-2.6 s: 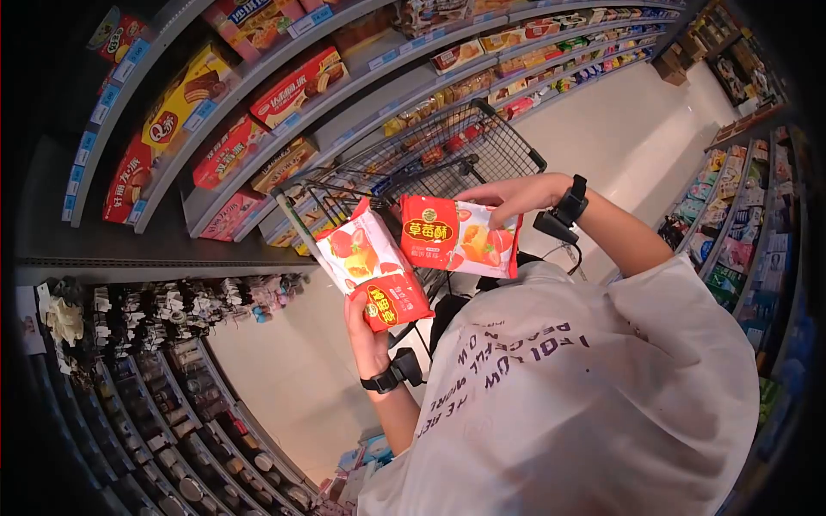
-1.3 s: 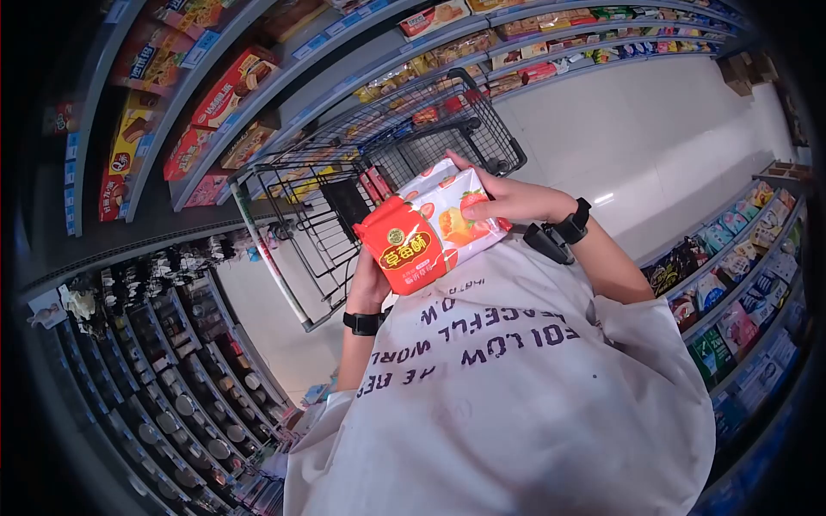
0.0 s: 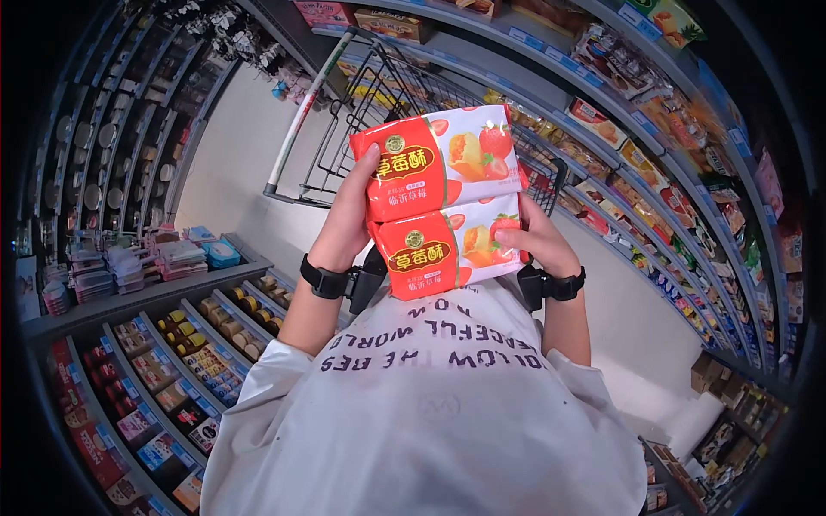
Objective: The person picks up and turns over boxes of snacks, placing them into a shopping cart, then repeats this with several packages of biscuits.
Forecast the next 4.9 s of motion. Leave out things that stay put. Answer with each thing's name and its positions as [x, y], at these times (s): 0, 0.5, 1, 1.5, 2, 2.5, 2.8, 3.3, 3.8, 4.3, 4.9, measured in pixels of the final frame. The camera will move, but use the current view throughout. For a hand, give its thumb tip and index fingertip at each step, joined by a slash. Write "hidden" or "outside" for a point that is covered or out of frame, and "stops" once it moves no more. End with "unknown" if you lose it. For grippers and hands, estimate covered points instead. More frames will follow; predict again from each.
red and white strawberry pastry pack: [436, 161] [378, 180] [315, 211] [356, 216] [388, 248] [413, 225] [424, 239] [427, 241] [407, 225] [348, 167] [315, 145]
red and white strawberry pastry pack: [450, 245] [446, 238] [483, 211] [479, 209] [518, 247] [572, 191] [481, 187] [480, 213] [475, 203] [447, 171] [337, 135]
left hand: [371, 147]/[398, 150] [315, 181]/[338, 176] [249, 216]/[269, 202] [298, 201]/[321, 193] [356, 271]/[356, 211] [389, 252]/[382, 191] [404, 243]/[397, 186] [428, 255]/[436, 214] [410, 239]/[419, 201] [305, 153]/[330, 143] [301, 146]/[324, 145]
right hand: [499, 234]/[492, 185] [487, 219]/[477, 181] [532, 198]/[521, 168] [531, 193]/[517, 175] [544, 262]/[541, 203] [603, 219]/[615, 179] [538, 202]/[534, 162] [503, 234]/[486, 201] [502, 225]/[487, 193] [471, 173]/[478, 162] [338, 135]/[363, 114]

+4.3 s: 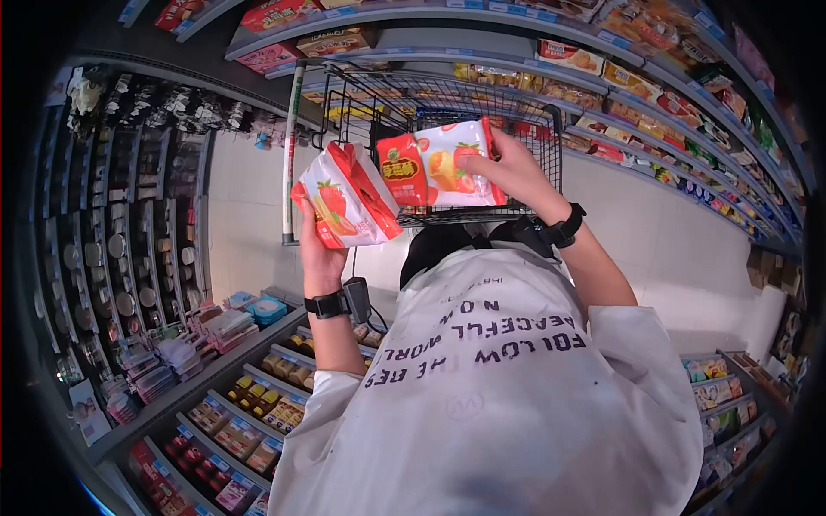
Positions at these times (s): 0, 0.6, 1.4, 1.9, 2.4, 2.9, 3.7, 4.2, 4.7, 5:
red and white strawberry pastry pack: [346, 196] [317, 185] [331, 181] [294, 200] [277, 206] [300, 204] [367, 182] [426, 184] [439, 186] [442, 196]
red and white strawberry pastry pack: [439, 165] [337, 172] [328, 215] [282, 158] [253, 175] [354, 211] [443, 219] [486, 173] [459, 155] [457, 160]
left hand: [300, 201]/[321, 181] [297, 192]/[318, 182] [283, 188]/[304, 191] [249, 211]/[248, 172] [239, 220]/[234, 183] [257, 216]/[266, 193] [338, 187]/[335, 177] [415, 187]/[396, 180] [446, 190]/[420, 188] [449, 199]/[431, 203]
right hand: [462, 159]/[467, 144] [321, 174]/[338, 142] [307, 175]/[336, 165] [268, 242]/[289, 154] [252, 265]/[242, 180] [312, 198]/[325, 172] [439, 224]/[457, 202] [498, 177]/[503, 155] [469, 150]/[469, 138] [468, 150]/[457, 139]

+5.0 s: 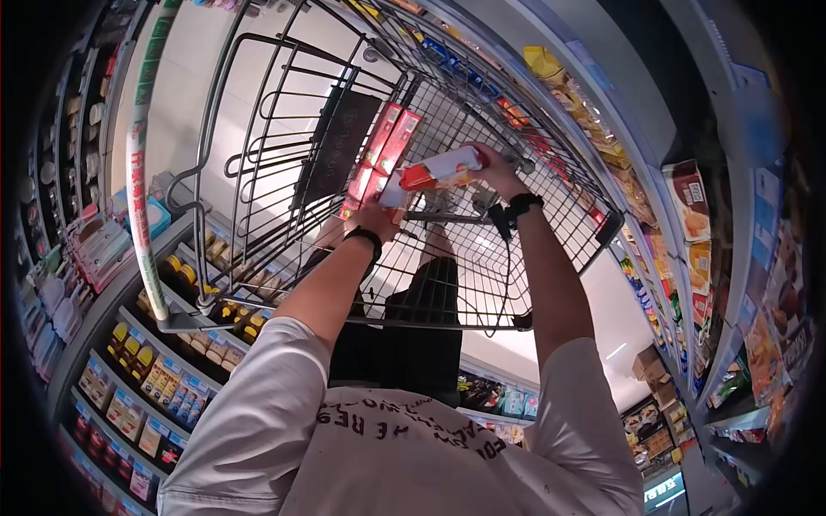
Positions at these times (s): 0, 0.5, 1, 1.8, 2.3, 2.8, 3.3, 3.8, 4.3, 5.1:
red and white strawberry pastry pack: [392, 196] [395, 203] [398, 202] [398, 203] [397, 200] [510, 290] stops
red and white strawberry pastry pack: [441, 169] [434, 147] [433, 151] [427, 151] [424, 149] [537, 231] stops
wire shopping cart: [407, 200] [407, 200] [407, 200] [407, 200] [407, 200] [413, 172] [349, 282] [432, 264] [477, 297] [541, 300]
left hand: [399, 219]/[372, 205] [392, 228]/[376, 214] [397, 227]/[378, 219] [393, 217]/[372, 212] [391, 213]/[377, 209] [170, 220]/[171, 180] [141, 219]/[124, 166] [166, 193]/[147, 156] [253, 293]/[190, 262] [393, 334]/[360, 284]
right hand: [466, 176]/[461, 146] [451, 137]/[446, 115] [439, 121]/[449, 117] [431, 115]/[435, 110] [425, 120]/[434, 106] [383, 264]/[391, 267] [376, 294]/[391, 284] [393, 312]/[399, 288] [472, 348]/[484, 330] [610, 426]/[616, 411]

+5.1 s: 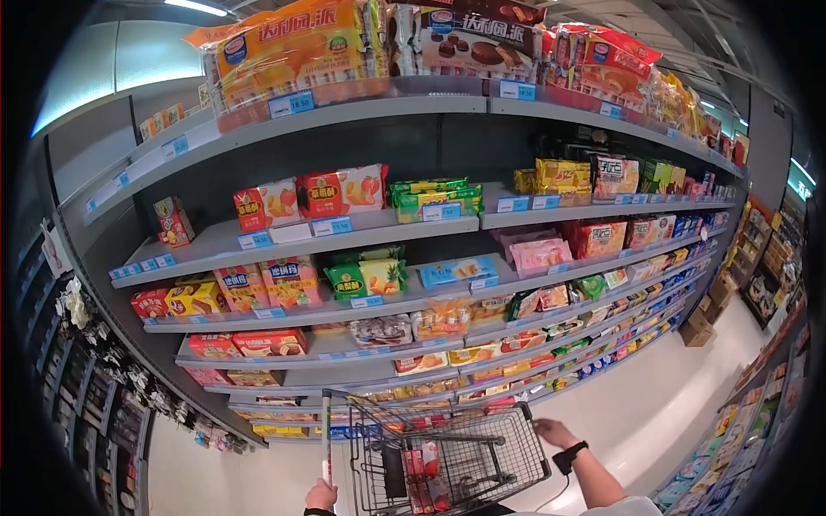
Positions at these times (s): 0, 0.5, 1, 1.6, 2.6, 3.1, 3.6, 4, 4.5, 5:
wire shopping cart: [439, 458] [459, 443] stops
green 3+2 biscuit pack: [436, 196] [436, 196] [436, 195] [467, 202] [482, 488] [564, 437] [561, 431] [541, 424] [554, 417] [545, 429]
left hand: [337, 484]/[321, 479] [396, 276]/[392, 260] [413, 192]/[398, 192] [433, 212]/[419, 193] [463, 515]/[459, 511] [559, 433]/[540, 413] [544, 406]/[530, 395] [528, 419]/[510, 411] [566, 439]/[556, 425] [547, 428]/[532, 428]
right hand: [534, 428]/[533, 422] [525, 217]/[516, 206] [483, 192]/[479, 192] [515, 206]/[521, 176] [524, 476]/[519, 464] [614, 444]/[603, 438] [617, 437]/[602, 436] [582, 406]/[565, 402] [581, 397]/[565, 388] [571, 398]/[555, 404]

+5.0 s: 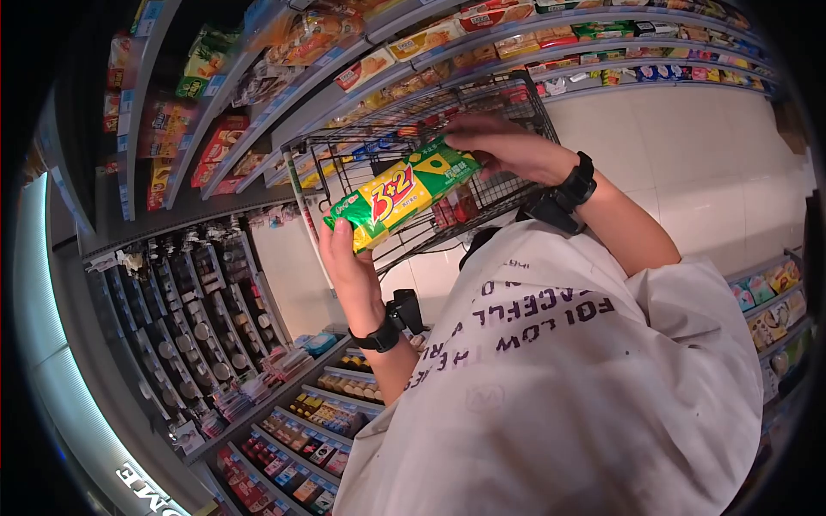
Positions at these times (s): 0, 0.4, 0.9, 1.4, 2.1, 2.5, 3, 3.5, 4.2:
green 3+2 biscuit pack: [404, 192] [403, 215] [421, 234] [413, 222] [420, 194] [463, 181] [531, 221] [495, 210] [499, 219]
left hand: [338, 219]/[346, 203] [325, 251]/[351, 236] [327, 282]/[368, 253] [312, 280]/[341, 266] [297, 262]/[292, 244] [321, 250]/[306, 228] [424, 245]/[429, 219] [467, 205]/[453, 201] [482, 205]/[478, 204]
right hand: [450, 138]/[443, 139] [415, 150]/[398, 159] [386, 180]/[402, 202] [354, 194]/[366, 213] [326, 240]/[320, 219] [374, 239]/[376, 213] [461, 212]/[455, 194] [462, 177]/[468, 174] [475, 193]/[478, 186]

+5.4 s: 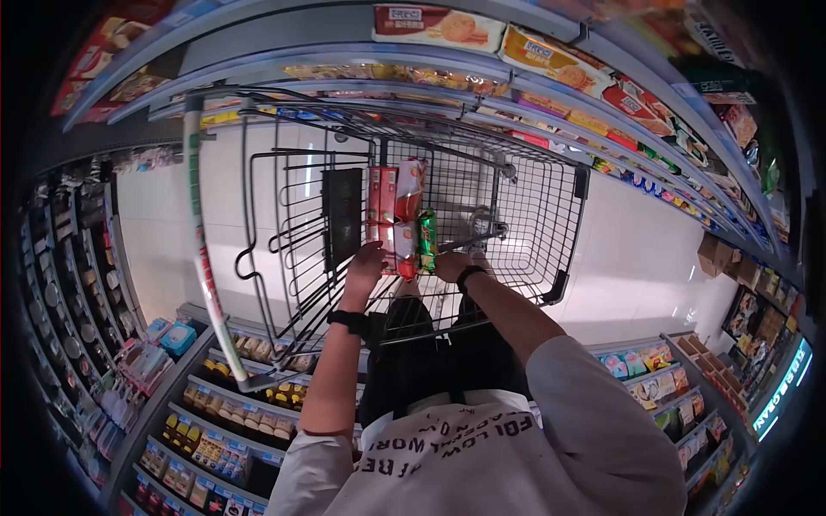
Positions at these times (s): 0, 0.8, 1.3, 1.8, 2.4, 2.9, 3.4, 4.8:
wire shopping cart: [407, 219] [414, 249] [459, 260] [624, 427] stops
green 3+2 biscuit pack: [427, 243] [442, 221] stops
left hand: [385, 260]/[386, 251] [248, 358]/[202, 339] [293, 362]/[225, 335] unknown
right hand: [436, 268]/[440, 268] [468, 334]/[467, 316] [489, 342]/[481, 327] unknown

